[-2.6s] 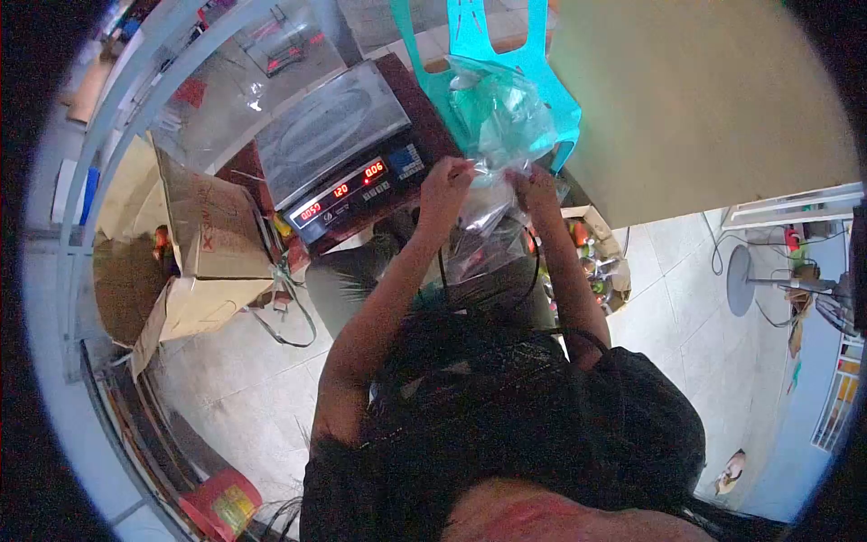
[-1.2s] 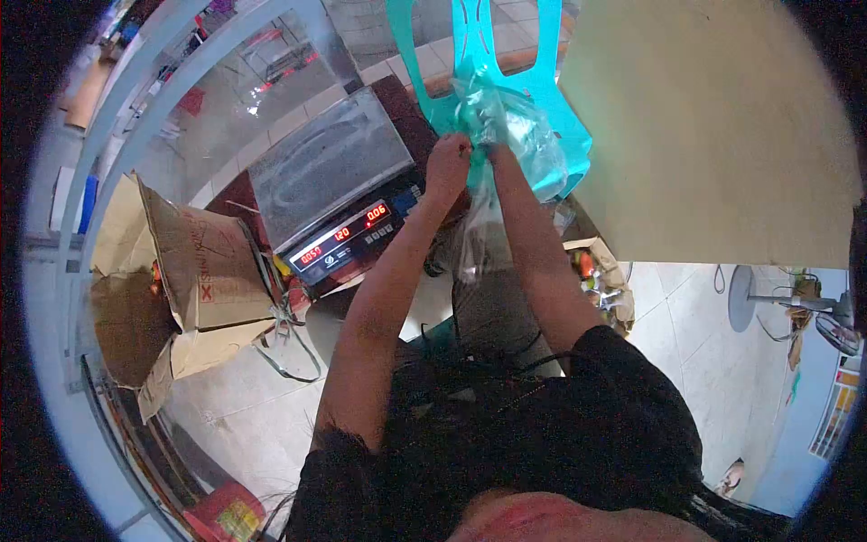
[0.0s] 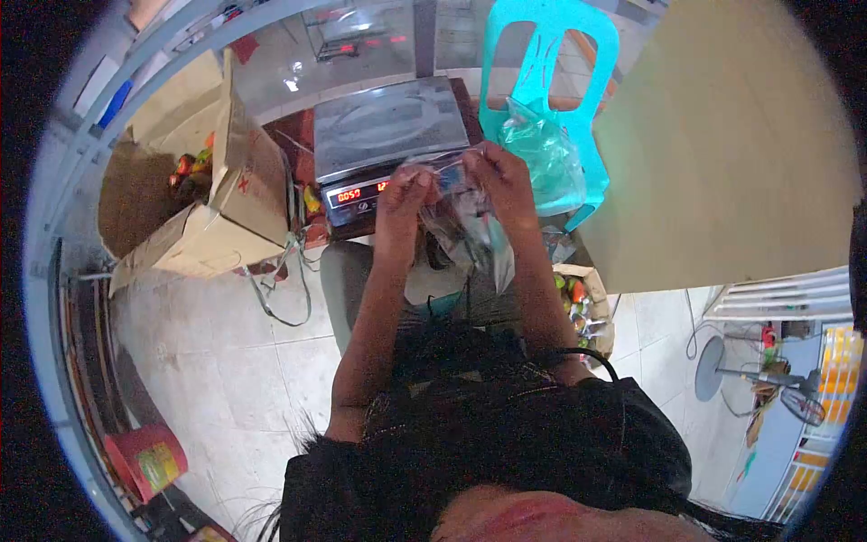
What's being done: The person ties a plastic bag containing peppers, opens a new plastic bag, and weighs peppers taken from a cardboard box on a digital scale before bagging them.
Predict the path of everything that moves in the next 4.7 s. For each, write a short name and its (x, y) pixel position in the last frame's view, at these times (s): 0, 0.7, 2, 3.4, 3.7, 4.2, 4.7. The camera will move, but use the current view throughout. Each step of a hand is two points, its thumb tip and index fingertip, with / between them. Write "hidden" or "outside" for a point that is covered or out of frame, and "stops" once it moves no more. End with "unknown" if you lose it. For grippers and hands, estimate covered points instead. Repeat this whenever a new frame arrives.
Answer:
clear plastic bag: (467, 217) (448, 255) (452, 251) (441, 241) (438, 239) (450, 228) (440, 226)
left hand: (426, 176)/(434, 177) (385, 195)/(393, 187) (407, 201)/(412, 208) (351, 187)/(361, 206) (345, 189)/(356, 209) (374, 191)/(388, 194) (363, 174)/(364, 183)
right hand: (470, 159)/(465, 163) (437, 188)/(454, 196) (461, 175)/(466, 190) (475, 170)/(479, 180) (480, 164)/(479, 174) (501, 154)/(502, 168) (485, 156)/(490, 170)

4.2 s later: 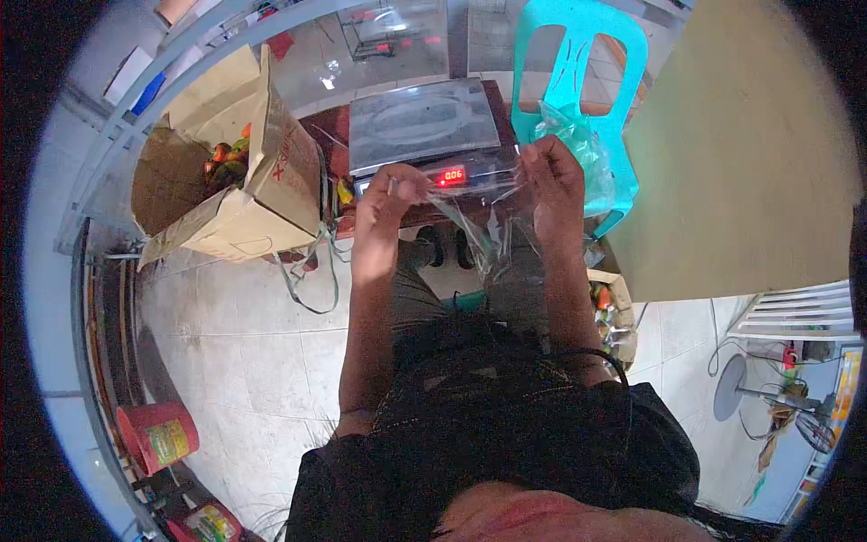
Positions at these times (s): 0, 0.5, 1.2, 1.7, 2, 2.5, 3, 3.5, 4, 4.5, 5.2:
clear plastic bag: (474, 217) (466, 216) (429, 193) (416, 182) (414, 196) (419, 204) (431, 205) (432, 217) (444, 237) (452, 240) (444, 240)
left hand: (403, 177)/(416, 182) (394, 163)/(394, 172) (341, 159)/(356, 161) (355, 157)/(365, 160) (359, 161)/(367, 168) (357, 159)/(370, 172) (373, 162)/(378, 176) (378, 161)/(385, 171) (416, 173)/(414, 177) (411, 173)/(418, 181) (404, 179)/(407, 171)
right hand: (525, 149)/(527, 163) (511, 152)/(515, 165) (480, 147)/(483, 151) (481, 136)/(472, 135) (455, 160)/(454, 162) (461, 149)/(457, 155) (470, 146)/(471, 164) (468, 156)/(465, 165) (431, 193)/(432, 191) (441, 175)/(444, 181) (437, 177)/(437, 188)

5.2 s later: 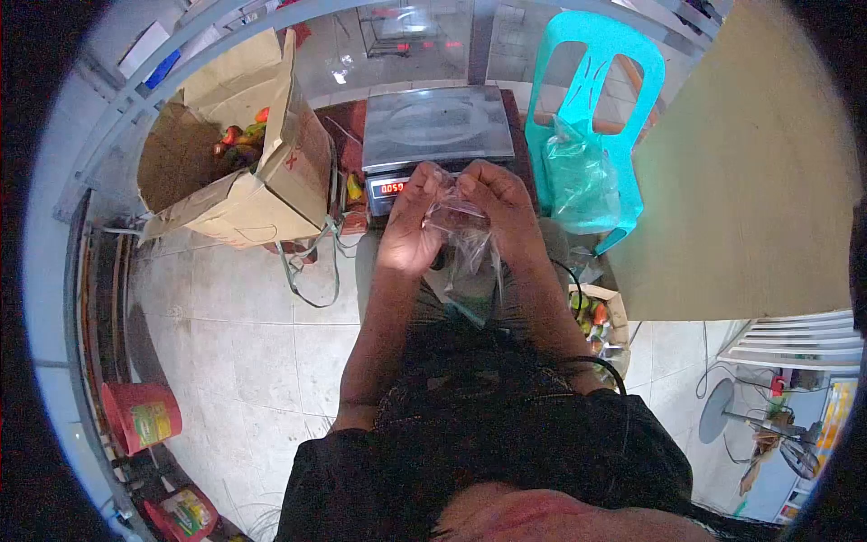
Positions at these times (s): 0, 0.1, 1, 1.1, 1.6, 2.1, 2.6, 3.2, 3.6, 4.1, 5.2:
clear plastic bag: (463, 244) (464, 243) (468, 242) (467, 242) (471, 236) (449, 234) (460, 239) (465, 244) (449, 234) (459, 219) (461, 214)
left hand: (429, 179)/(432, 172) (428, 180)/(432, 172) (433, 172)/(440, 174) (428, 169)/(436, 168) (452, 201)/(455, 201) (395, 172)/(412, 174) (422, 195)/(439, 186) (441, 220)/(454, 212) (395, 178)/(426, 174) (401, 171)/(424, 167) (406, 189)/(410, 204)
right hand: (462, 181)/(460, 191) (458, 186)/(462, 198) (466, 179)/(466, 186) (467, 179)/(466, 185) (485, 168)/(481, 175) (467, 209)/(460, 205) (488, 187)/(478, 193) (519, 171)/(503, 184) (480, 194)/(465, 196) (480, 197)/(470, 205) (515, 181)/(506, 201)

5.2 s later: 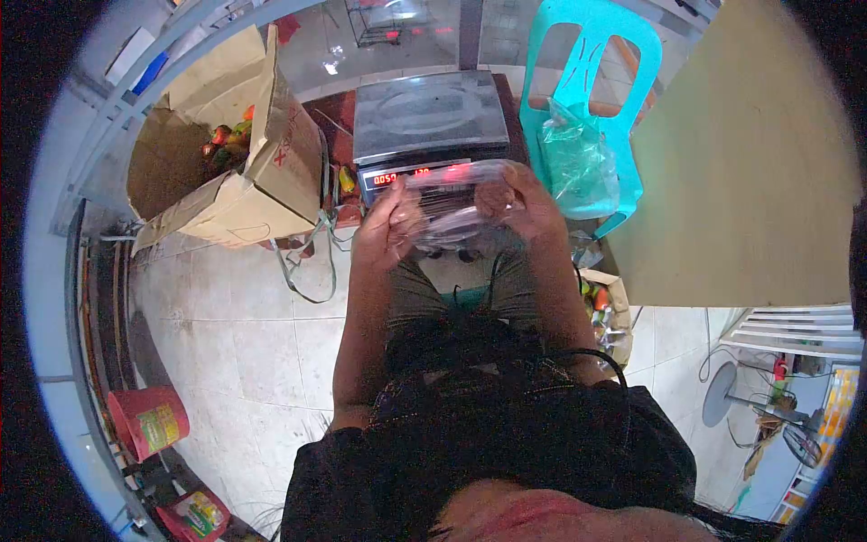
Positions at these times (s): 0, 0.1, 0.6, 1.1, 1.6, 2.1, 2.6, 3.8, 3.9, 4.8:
clear plastic bag: (454, 206) (453, 203) (432, 226) (439, 213) (446, 213) (411, 232) (412, 215) (437, 231) (451, 225) (479, 226)
left hand: (395, 182)/(400, 198) (394, 181)/(401, 195) (408, 220)/(398, 226) (426, 245)/(424, 214) (416, 233)/(414, 224) (401, 255)/(407, 240) (394, 250)/(393, 240) (288, 146)/(294, 134) (195, 75)/(200, 72) (261, 135)/(248, 128)
right hand: (509, 170)/(500, 191) (511, 165)/(513, 193) (464, 227)/(467, 216) (462, 245)/(455, 219) (467, 240)/(468, 225) (424, 248)/(407, 224) (190, 146)/(190, 138) (463, 236)/(465, 231) (474, 229)/(474, 225) (504, 230)/(507, 228)

